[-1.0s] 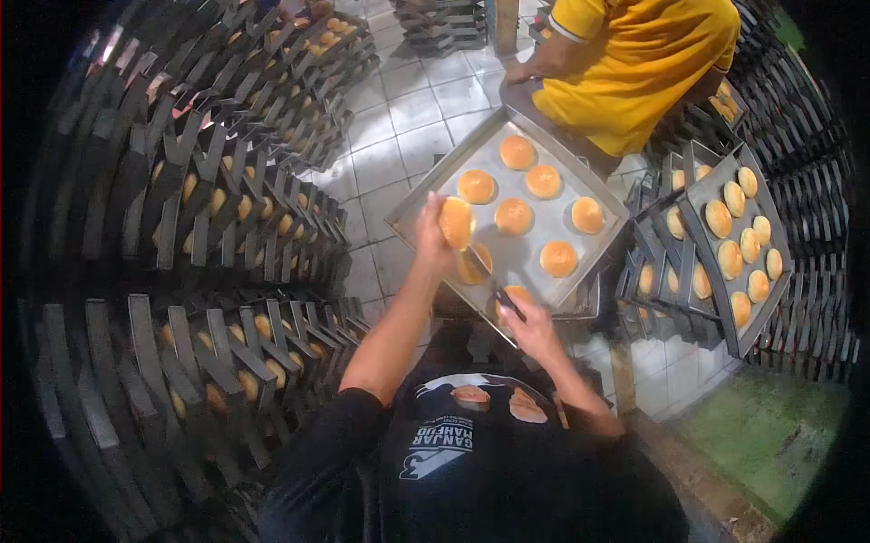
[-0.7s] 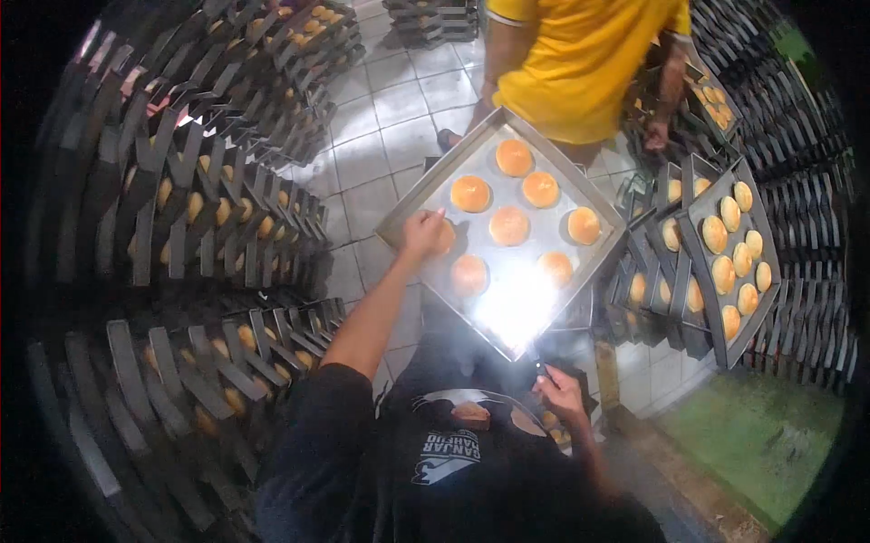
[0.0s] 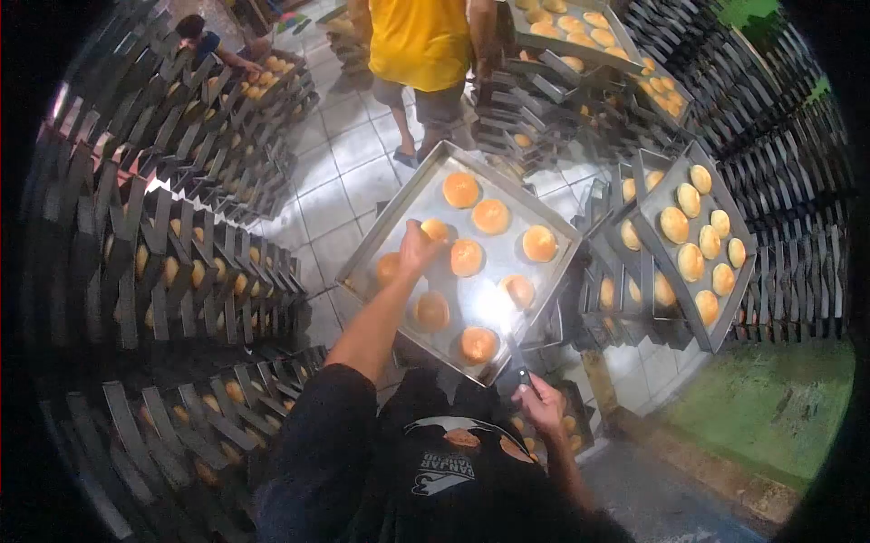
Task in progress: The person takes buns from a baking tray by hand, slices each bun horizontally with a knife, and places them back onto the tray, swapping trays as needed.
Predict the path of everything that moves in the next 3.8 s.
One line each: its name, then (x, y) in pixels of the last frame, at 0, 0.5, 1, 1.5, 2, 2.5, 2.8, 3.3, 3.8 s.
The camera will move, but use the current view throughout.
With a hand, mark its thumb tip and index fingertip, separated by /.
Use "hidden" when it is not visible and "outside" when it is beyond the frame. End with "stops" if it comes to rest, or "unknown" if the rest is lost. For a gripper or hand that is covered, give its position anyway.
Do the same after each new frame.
long knife with black handle: (514, 353) (489, 284) (492, 303) (491, 301) (501, 279) (494, 295) (485, 299) (466, 297) (451, 306)
round golden bun: (434, 233) (428, 247) (433, 252) (440, 255) (477, 278) (478, 287) (476, 289) (459, 279) (422, 248)
left hand: (447, 242)/(417, 223) (392, 224)/(417, 218) (395, 227)/(420, 220) (404, 227)/(429, 223) (461, 244)/(472, 241) (467, 253)/(473, 253) (465, 258)/(473, 260) (443, 251)/(457, 251) (399, 222)/(417, 227)
right hand: (523, 388)/(520, 374) (513, 350)/(513, 323) (523, 370)/(527, 339) (520, 371)/(520, 344) (521, 351)/(523, 325) (514, 350)/(515, 327) (512, 355)/(514, 329) (486, 336)/(485, 315) (481, 354)/(477, 341)

